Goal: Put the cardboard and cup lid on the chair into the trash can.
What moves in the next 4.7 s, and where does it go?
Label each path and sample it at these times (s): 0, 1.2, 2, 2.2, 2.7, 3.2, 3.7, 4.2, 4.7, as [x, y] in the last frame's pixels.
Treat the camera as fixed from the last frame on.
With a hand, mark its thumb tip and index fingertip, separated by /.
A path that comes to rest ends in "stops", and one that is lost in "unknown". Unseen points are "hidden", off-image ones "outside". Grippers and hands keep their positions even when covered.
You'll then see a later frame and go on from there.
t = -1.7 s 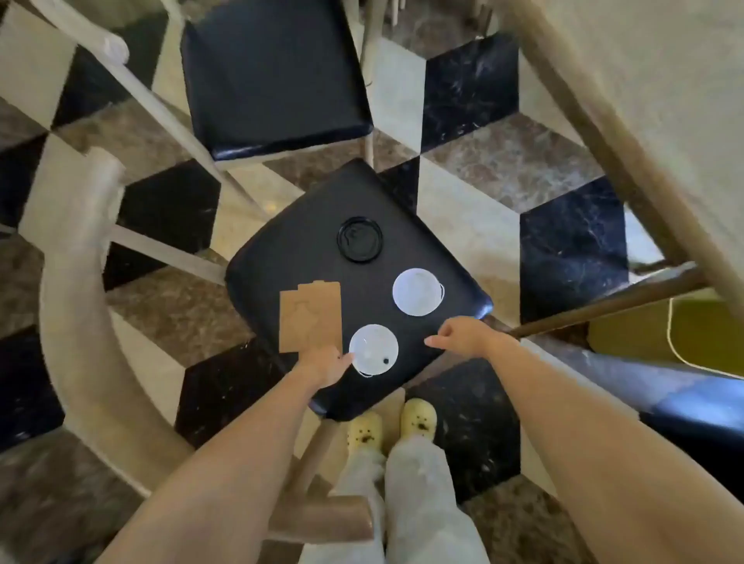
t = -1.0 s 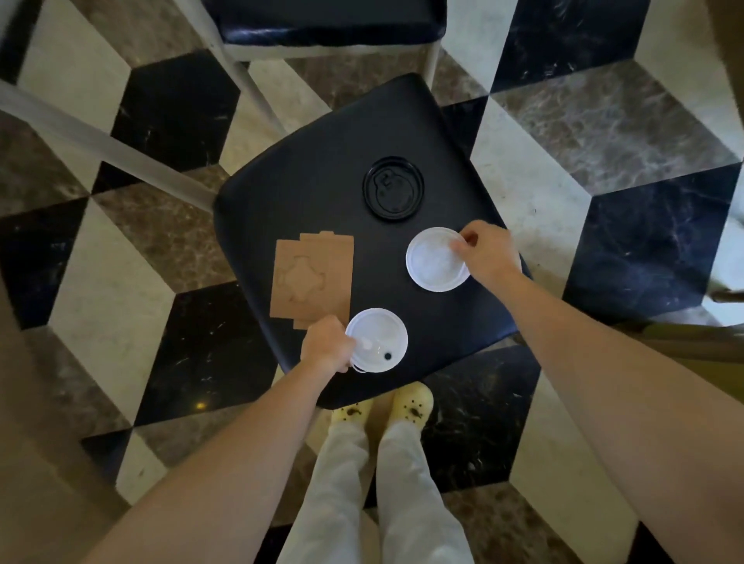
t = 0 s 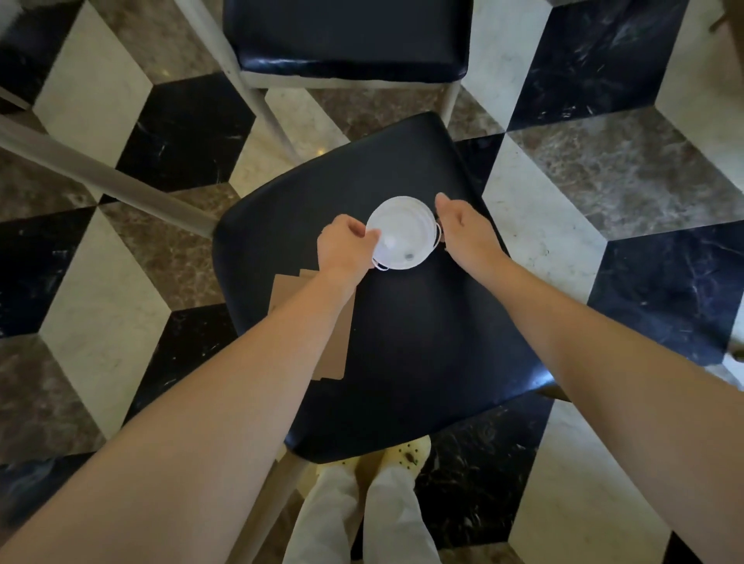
white cup lid with sip hole: [401, 233] [256, 237] [304, 257] [382, 262] [642, 494] outside outside outside outside
brown cardboard piece: [320, 326] [303, 324] [384, 385] [497, 377] [707, 559] outside outside outside outside
left hand: [371, 227]/[363, 227] [243, 240]/[232, 230] [288, 267]/[280, 240] [376, 282]/[373, 249] outside outside outside outside outside
right hand: [439, 194]/[438, 229] [302, 320]/[328, 252] [411, 361]/[423, 359] [548, 388]/[558, 373] outside outside outside outside outside

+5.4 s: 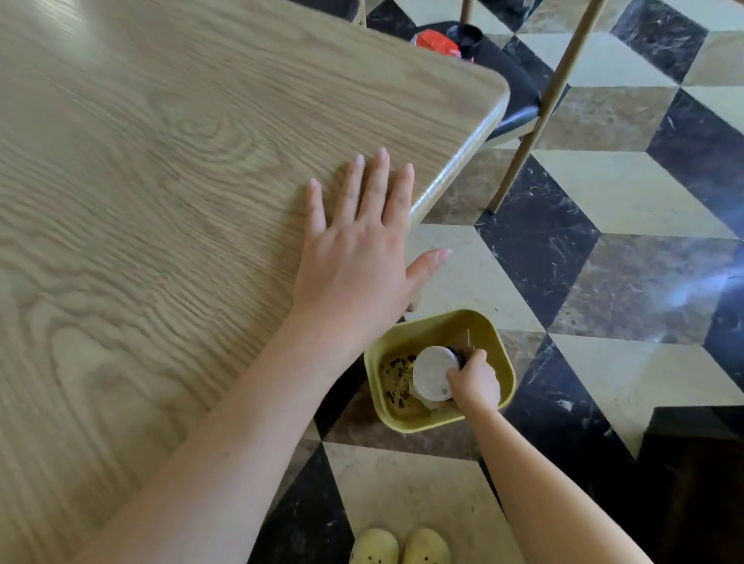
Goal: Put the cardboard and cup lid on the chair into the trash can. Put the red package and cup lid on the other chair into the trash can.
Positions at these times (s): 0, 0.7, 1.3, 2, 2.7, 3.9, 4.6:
white cup lid with sip hole: [436, 373] [400, 377] [400, 377] [400, 377] hidden hidden hidden
brown cardboard piece: [460, 358] [437, 375] stops
left hand: [445, 241]/[401, 148] [440, 248]/[400, 154] [500, 240]/[447, 202] [708, 296]/[655, 231] [724, 198]/[660, 233] outside/[505, 26] [471, 99]/[448, 122]
right hand: [454, 368]/[467, 359] [424, 400]/[448, 378] [552, 350]/[580, 319] outside outside outside [433, 49]/[425, 45]

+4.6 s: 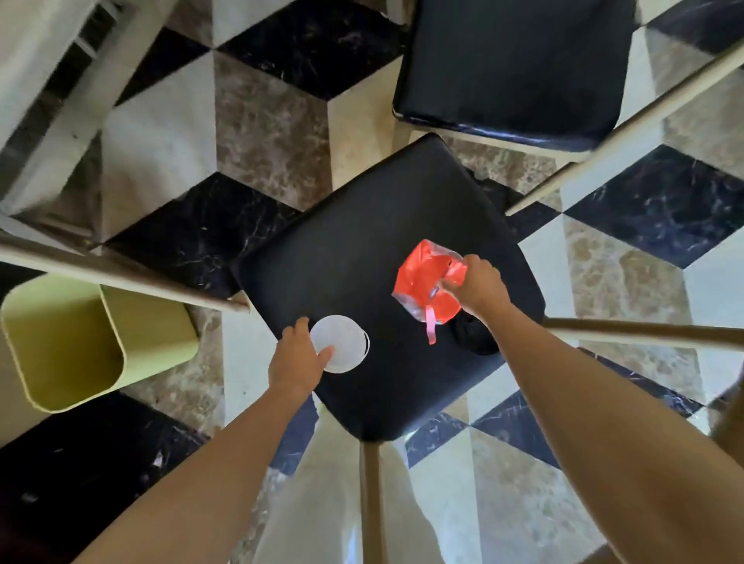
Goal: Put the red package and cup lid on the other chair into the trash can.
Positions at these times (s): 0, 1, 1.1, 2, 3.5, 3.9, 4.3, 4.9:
red package: [429, 283] [508, 238] [504, 236] [450, 246] outside outside outside outside
white cup lid: [338, 343] [484, 324] [484, 327] [422, 268] outside outside outside outside
left hand: [331, 346]/[305, 319] [460, 312]/[451, 305] [468, 315]/[451, 304] [411, 266]/[400, 259] outside outside outside outside
right hand: [438, 282]/[464, 270] [538, 234]/[545, 243] [534, 237]/[541, 244] [459, 253]/[464, 254] outside outside outside outside

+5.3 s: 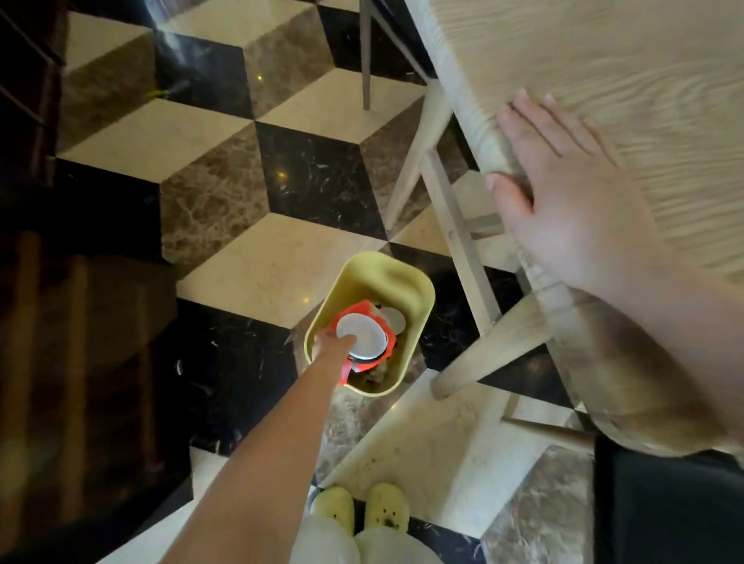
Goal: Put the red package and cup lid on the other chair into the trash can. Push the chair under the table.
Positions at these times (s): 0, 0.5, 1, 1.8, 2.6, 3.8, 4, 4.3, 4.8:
red package: [372, 331] [368, 366] [368, 366] [368, 366] hidden hidden hidden hidden hidden
wooden chair with black seat: [668, 506] [668, 506] [668, 506] [668, 506] outside outside outside outside outside
left hand: [355, 340]/[342, 330] [358, 333]/[346, 326] [351, 367]/[332, 348] outside unknown
right hand: [494, 166]/[505, 95] [496, 167]/[508, 97] [499, 288]/[532, 197] outside unknown

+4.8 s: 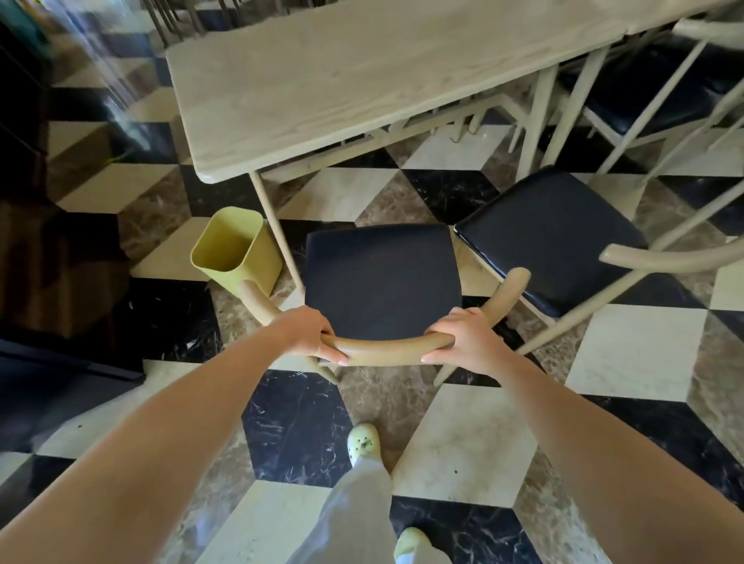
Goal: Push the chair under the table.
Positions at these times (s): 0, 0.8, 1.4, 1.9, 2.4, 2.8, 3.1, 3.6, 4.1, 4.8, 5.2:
wooden chair with black seat: [381, 285] [364, 243] [348, 216] stops
left hand: [350, 361]/[333, 347] [325, 257]/[311, 259] [320, 223]/[310, 224] [330, 202]/[317, 208] [339, 199]/[325, 209] [338, 204]/[323, 210] [336, 201]/[322, 193] [363, 267]/[345, 246] [464, 347]/[450, 332] [733, 349]/[691, 346] outside/[730, 232]
right hand: [421, 355]/[423, 339] [386, 253]/[390, 244] [376, 204]/[377, 196] [381, 182]/[380, 173] [392, 183]/[388, 175] [392, 188]/[390, 180] [392, 192]/[394, 179] [418, 241]/[425, 217] [537, 367]/[533, 345] outside outside

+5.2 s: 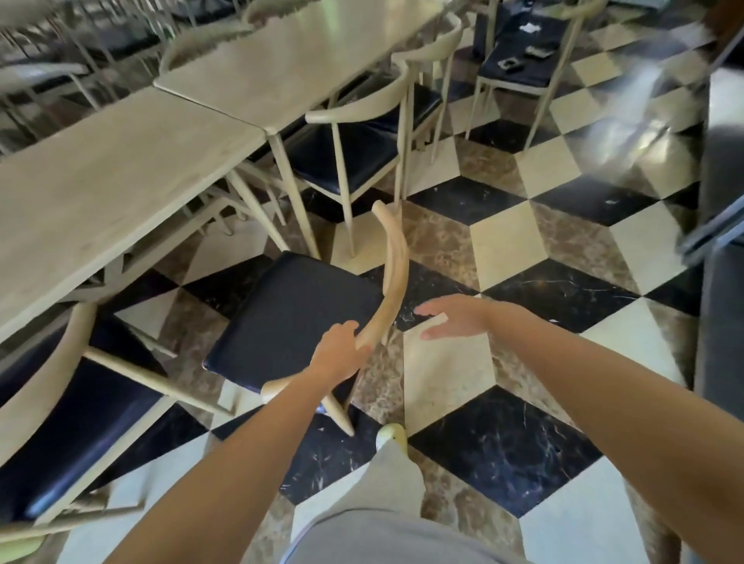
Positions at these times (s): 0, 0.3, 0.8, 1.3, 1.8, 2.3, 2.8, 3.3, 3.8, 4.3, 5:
wooden chair with black seat: [296, 322] [297, 323] [299, 324] [306, 320] [314, 310] [286, 282] [237, 255] [210, 239] [198, 235] [196, 231] [209, 232]
left hand: [367, 343]/[354, 324] [373, 342]/[365, 341] [380, 343]/[364, 342] [377, 336]/[360, 344] [383, 322]/[357, 350] [329, 291]/[308, 312] [255, 265]/[235, 285] [213, 251]/[196, 267] [201, 250]/[188, 270] [202, 253]/[185, 272] [253, 312]/[229, 307]
right hand: [419, 333]/[413, 309] [379, 329]/[365, 308] [378, 329]/[369, 324] [404, 284]/[393, 283] [407, 275]/[401, 269] [370, 245]/[367, 245] [307, 228]/[301, 227] [268, 218]/[265, 216] [248, 216]/[252, 217] [251, 216]/[248, 213] [286, 266]/[277, 242]

